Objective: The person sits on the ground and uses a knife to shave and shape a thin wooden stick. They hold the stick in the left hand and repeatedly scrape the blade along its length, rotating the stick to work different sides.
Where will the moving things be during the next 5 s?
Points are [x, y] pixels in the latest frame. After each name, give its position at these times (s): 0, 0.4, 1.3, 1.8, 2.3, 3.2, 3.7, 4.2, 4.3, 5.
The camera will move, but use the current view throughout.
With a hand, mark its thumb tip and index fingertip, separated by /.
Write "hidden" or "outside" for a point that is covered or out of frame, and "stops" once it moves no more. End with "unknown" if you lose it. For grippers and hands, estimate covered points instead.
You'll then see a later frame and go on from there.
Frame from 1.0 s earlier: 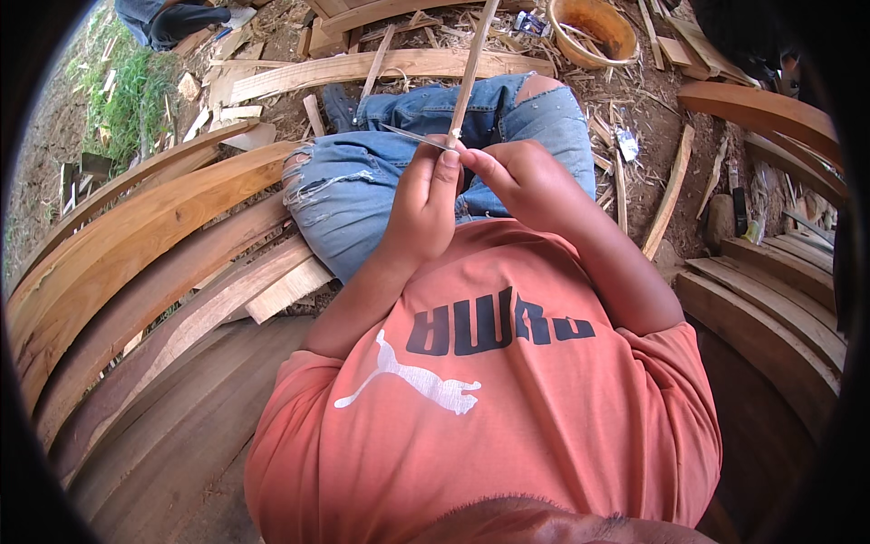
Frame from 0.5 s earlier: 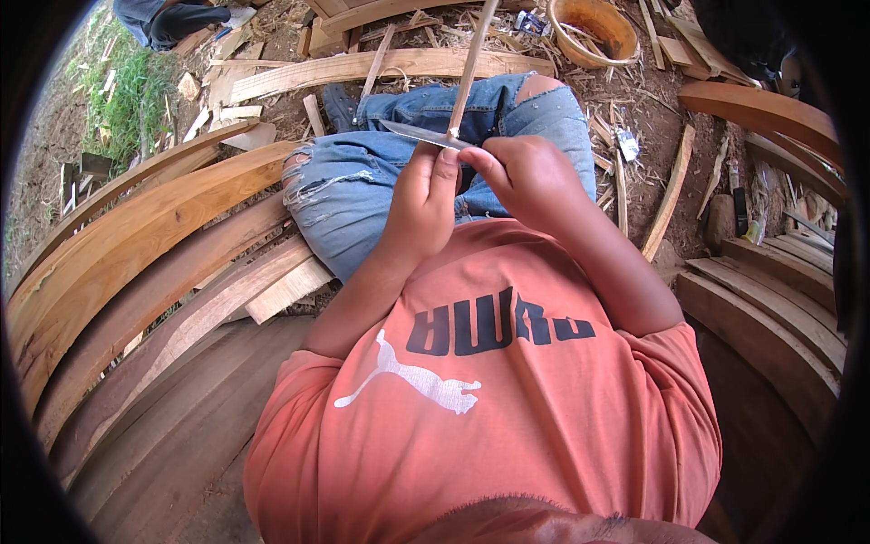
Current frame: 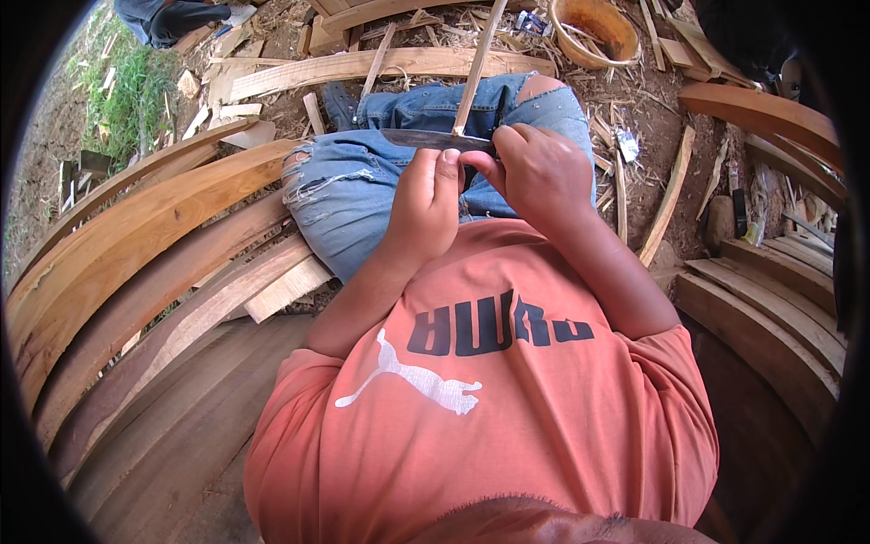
thin wooden stick: [476, 71] [497, 63] [509, 76] [465, 54] [494, 64] [497, 62] [506, 62] stops
knife with steel blade and dark handle: [444, 140] [454, 116] [541, 48] [494, 91] [456, 129] [454, 128] stops
left hand: [449, 154]/[466, 162] [458, 152]/[470, 151] [465, 162]/[468, 139] [453, 144]/[474, 134] [456, 147]/[470, 145] [454, 144]/[463, 148] stops
right hand: [465, 156]/[512, 161] [482, 137]/[515, 156] [506, 86]/[489, 97] [517, 104]/[521, 125] [474, 150]/[517, 154] unknown

